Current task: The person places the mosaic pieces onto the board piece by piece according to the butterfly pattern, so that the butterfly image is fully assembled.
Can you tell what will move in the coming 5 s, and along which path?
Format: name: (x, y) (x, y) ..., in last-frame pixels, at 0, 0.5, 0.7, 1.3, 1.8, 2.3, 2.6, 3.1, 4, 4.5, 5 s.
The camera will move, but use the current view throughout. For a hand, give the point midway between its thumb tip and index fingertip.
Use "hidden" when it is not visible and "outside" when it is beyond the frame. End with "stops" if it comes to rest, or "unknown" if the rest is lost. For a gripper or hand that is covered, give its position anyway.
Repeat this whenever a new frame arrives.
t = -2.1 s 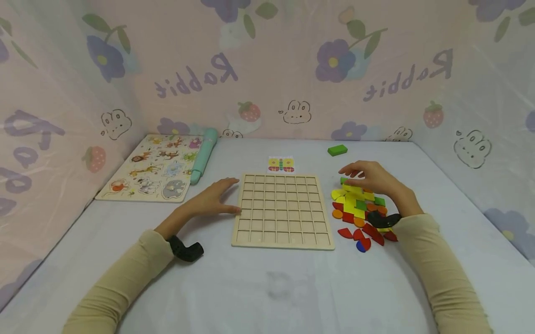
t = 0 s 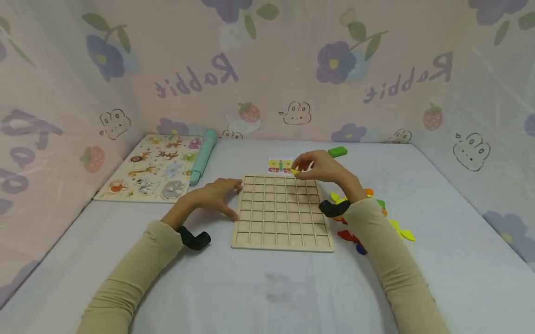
yellow quarter-circle tile: (295, 172) (256, 178) (251, 181) (248, 187) stops
yellow square tile: hidden (356, 184) (356, 184) (356, 184) (356, 184) (356, 184) (356, 184) (356, 184) (356, 183) (355, 179) (313, 161)
right hand: (297, 174) (257, 180) (253, 183) (249, 188) (249, 188) (256, 183) (302, 175) (353, 174) (359, 183) (358, 181) (316, 162)

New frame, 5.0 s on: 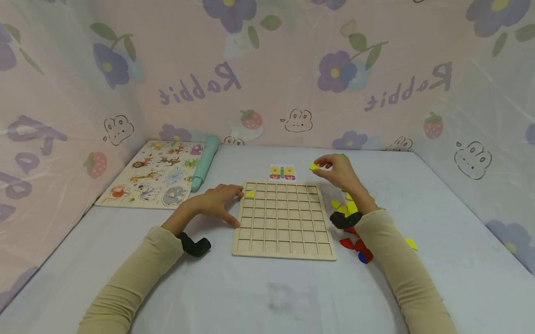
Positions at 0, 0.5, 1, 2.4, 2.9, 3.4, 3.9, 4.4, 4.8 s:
yellow square tile: (314, 167) (265, 175) (261, 192) stops
yellow quarter-circle tile: (335, 204) (335, 204) (335, 204) (335, 204) (335, 204) (336, 204) (334, 195) (335, 195) (331, 190)
right hand: (317, 168) (267, 176) (261, 194) (314, 184) (334, 201) (336, 206) (336, 196) (338, 197) (334, 193)

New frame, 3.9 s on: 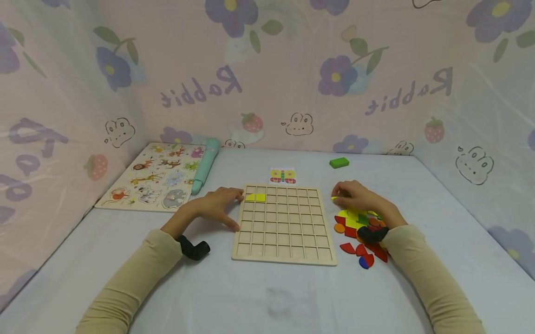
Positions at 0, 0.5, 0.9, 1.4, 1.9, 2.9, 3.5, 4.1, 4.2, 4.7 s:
yellow quarter-circle tile: (334, 199) (336, 198) (332, 194) (285, 188) (272, 196) stops
right hand: (337, 200) (339, 200) (334, 196) (287, 190) (273, 199) (280, 193) (353, 190) (373, 203) (373, 204) (370, 200)

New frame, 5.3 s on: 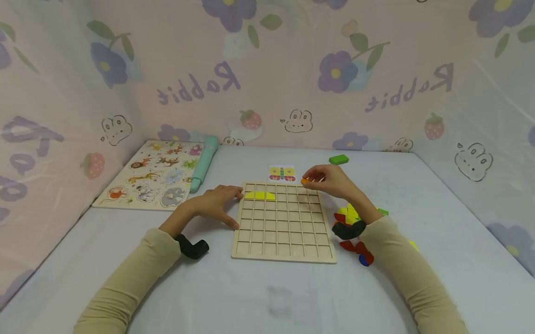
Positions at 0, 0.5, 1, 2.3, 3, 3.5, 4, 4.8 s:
orange round tile: (305, 182) (283, 190) (281, 196) stops
yellow quarter-circle tile: (342, 211) (342, 211) (342, 211) (342, 211) (342, 211) (342, 211) (341, 209) (327, 196)
right hand: (307, 183) (283, 192) (282, 197) (345, 187) (362, 204) (346, 212) (343, 211) (329, 198)

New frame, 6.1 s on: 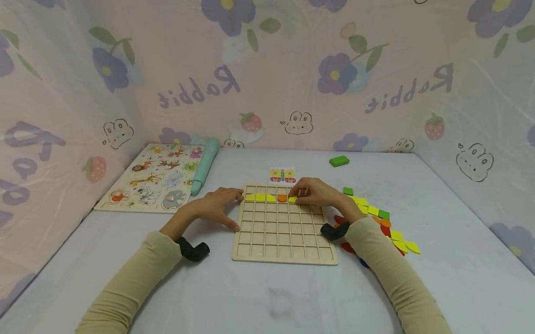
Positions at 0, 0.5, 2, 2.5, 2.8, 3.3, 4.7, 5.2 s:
yellow square tile: (362, 202) (362, 202) (362, 202) (362, 197) (362, 194) (330, 180) (304, 198) (304, 199)
right hand: (296, 200) (296, 200) (365, 202) (365, 199) (366, 196) (334, 183) (306, 201) (319, 196)

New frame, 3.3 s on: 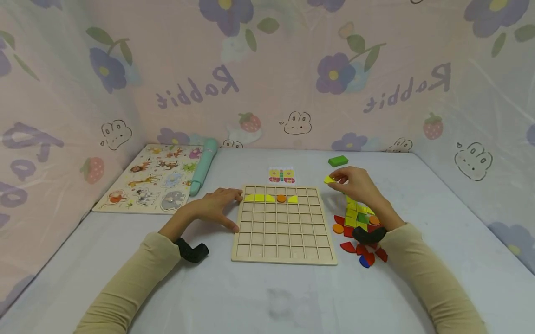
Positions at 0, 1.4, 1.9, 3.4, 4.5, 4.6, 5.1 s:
yellow square tile: (329, 180) (303, 198) stops
yellow quarter-circle tile: (412, 246) (412, 246) (412, 246) (412, 246) (411, 240) (411, 239) (414, 233)
right hand: (333, 182) (306, 201) (318, 195) (408, 237) (413, 243) (413, 242) (417, 234)

